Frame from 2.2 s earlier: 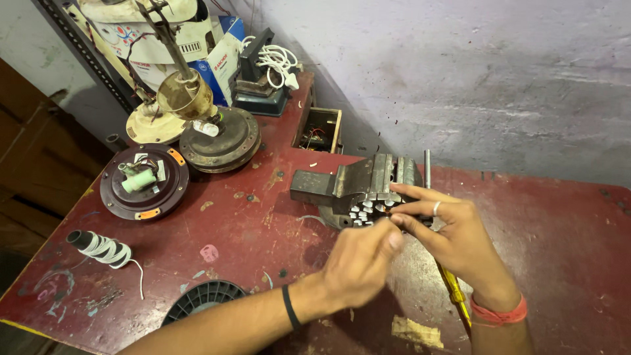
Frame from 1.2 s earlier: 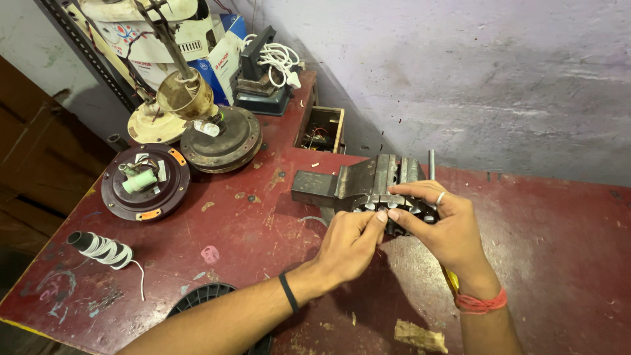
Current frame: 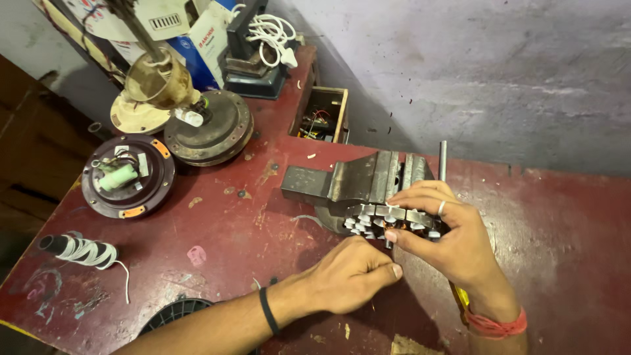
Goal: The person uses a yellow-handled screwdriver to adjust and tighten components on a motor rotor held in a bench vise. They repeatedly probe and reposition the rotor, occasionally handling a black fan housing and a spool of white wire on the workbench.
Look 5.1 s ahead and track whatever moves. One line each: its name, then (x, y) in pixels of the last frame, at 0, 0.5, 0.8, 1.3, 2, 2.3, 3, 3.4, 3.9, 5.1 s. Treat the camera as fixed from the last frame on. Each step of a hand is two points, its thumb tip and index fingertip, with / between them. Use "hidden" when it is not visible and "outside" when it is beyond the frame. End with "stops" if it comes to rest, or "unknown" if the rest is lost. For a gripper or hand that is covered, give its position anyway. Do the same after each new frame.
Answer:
left hand: (396, 269)/(364, 280) (401, 328)/(374, 336) outside (354, 345)/(383, 335) outside (380, 304)/(340, 298) outside (361, 247)/(379, 256) (385, 278)/(402, 285) outside
right hand: (391, 238)/(392, 205) (388, 236)/(392, 206) (479, 241)/(494, 234) (386, 337)/(381, 327) outside (596, 322)/(581, 338) (504, 266)/(494, 266) (383, 280)/(373, 277) (417, 272)/(404, 272) (368, 289)/(360, 277)

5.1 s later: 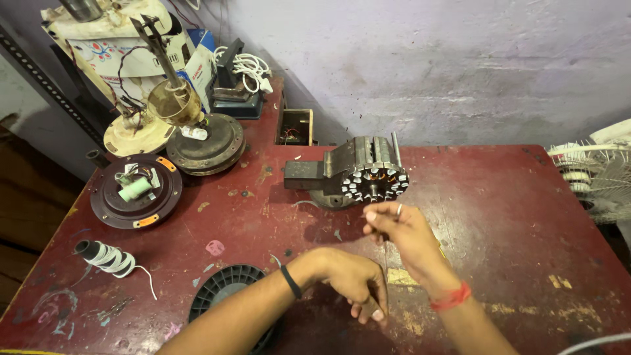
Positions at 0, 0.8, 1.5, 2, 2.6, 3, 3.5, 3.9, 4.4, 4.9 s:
black spool of copper wire: (229, 298) (229, 298) (260, 273) (203, 235) (216, 277) (184, 274) (239, 286) (227, 273) stops
left hand: (378, 321)/(382, 321) (336, 240)/(352, 202) (234, 292)/(227, 213) (192, 242)/(161, 197) (210, 290)/(192, 225) (188, 286)/(178, 230) (268, 302)/(244, 234) (382, 184)/(383, 205) (406, 226)/(389, 236) (370, 173)/(370, 195)
right hand: (372, 217)/(364, 213) (464, 290)/(447, 277) (439, 288)/(435, 275) (450, 310)/(460, 315) (504, 323)/(496, 318) (520, 315)/(522, 316) (475, 277)/(468, 269) (442, 263)/(431, 248) (408, 177)/(399, 157) (382, 184)/(376, 174)

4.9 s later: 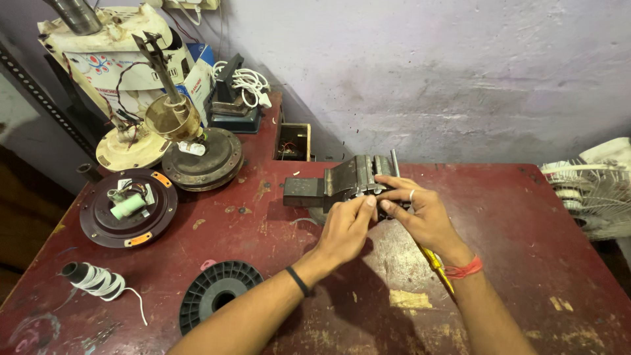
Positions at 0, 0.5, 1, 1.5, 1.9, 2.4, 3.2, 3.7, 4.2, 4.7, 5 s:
left hand: (372, 197)/(372, 219) (373, 190)/(377, 213) (370, 192)/(374, 221) (382, 210)/(370, 234) (389, 216)/(372, 239) (394, 223)/(372, 244) (413, 269)/(394, 281) (413, 332)/(402, 331) (366, 209)/(377, 215) (376, 245)/(387, 250) (383, 252)/(392, 252)
right hand: (384, 207)/(378, 197) (384, 200)/(380, 180) (380, 199)/(374, 180) (380, 202)/(375, 184) (383, 202)/(376, 186) (383, 204)/(378, 187) (388, 203)/(388, 176) (379, 218)/(373, 213) (357, 314)/(350, 303) (407, 238)/(410, 218) (383, 222)/(380, 204)

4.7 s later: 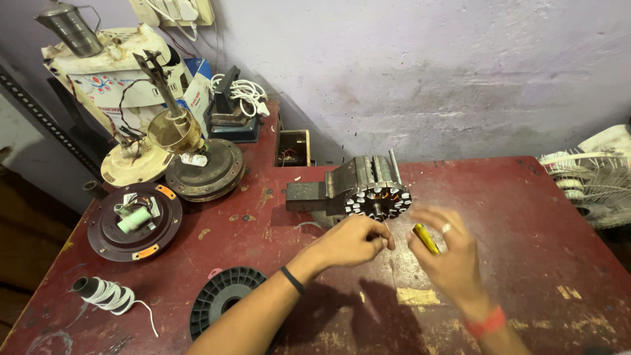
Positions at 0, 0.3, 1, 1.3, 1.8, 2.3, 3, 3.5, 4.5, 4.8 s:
left hand: (379, 244)/(390, 248) (385, 250)/(394, 250) (365, 189)/(357, 192) (368, 192)/(361, 193) (370, 192)/(365, 195) (369, 196)/(368, 205) (369, 203)/(370, 207) (370, 222)/(375, 223) (377, 242)/(390, 245) (393, 282)/(402, 284)
right hand: (408, 234)/(410, 215) (384, 220)/(380, 203) (384, 206)/(389, 190) (379, 201)/(381, 187) (379, 195)/(378, 173) (376, 196)/(371, 178) (376, 198)/(376, 180) (376, 200)/(379, 181) (378, 202)/(380, 181) (408, 195)/(409, 188)

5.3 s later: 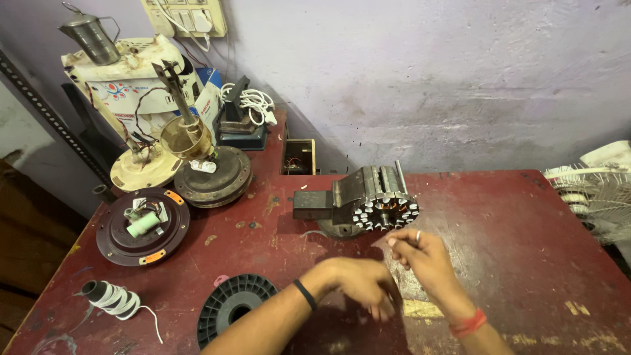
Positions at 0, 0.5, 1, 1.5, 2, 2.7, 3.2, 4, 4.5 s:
yellow-handled screwdriver: (441, 268) (441, 268) (448, 276) (496, 251) (488, 270) (447, 254) (445, 255) (423, 265) (456, 240)
left hand: (391, 313)/(398, 312) (386, 242)/(395, 243) (385, 276)/(378, 268) (374, 217)/(369, 187) (385, 212)/(378, 185) (385, 213)/(381, 189) (384, 212)/(381, 187) (384, 214)/(383, 190) (379, 212)/(383, 190)
right hand: (392, 242)/(385, 240) (386, 323)/(374, 314) (456, 300)/(461, 291) (460, 263)/(463, 256) (435, 241)/(435, 233) (419, 238)/(416, 230) (415, 240)/(412, 231) (405, 242)/(403, 235) (417, 223)/(415, 217)

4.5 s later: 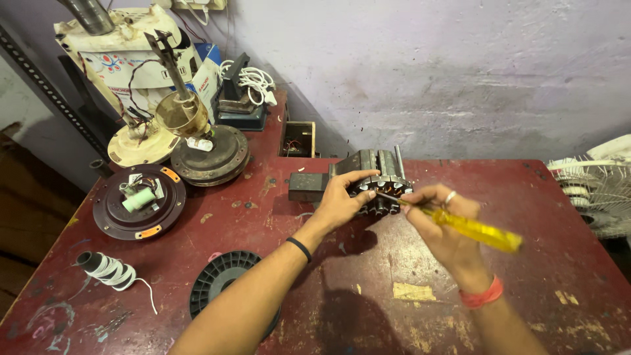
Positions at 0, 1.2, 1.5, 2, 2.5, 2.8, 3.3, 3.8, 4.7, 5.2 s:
yellow-handled screwdriver: (444, 218) (370, 152) (370, 149) (395, 164) (400, 161) (416, 167) (391, 159) (409, 159) (477, 228) (455, 256)
left hand: (374, 194)/(379, 172) (375, 194)/(376, 176) (375, 194)/(376, 177) (380, 193)/(377, 174) (377, 195)/(379, 175) (376, 196)/(377, 175) (376, 195)/(378, 176) (380, 194)/(378, 175) (358, 183)/(359, 171) (357, 178)/(355, 175)
right hand: (411, 204)/(409, 199) (370, 168)/(373, 168) (372, 165)/(373, 166) (386, 179)/(387, 176) (391, 176)/(389, 170) (400, 180)/(394, 178) (385, 174)/(386, 171) (395, 174)/(390, 170) (468, 243)/(462, 247) (445, 272)/(457, 279)

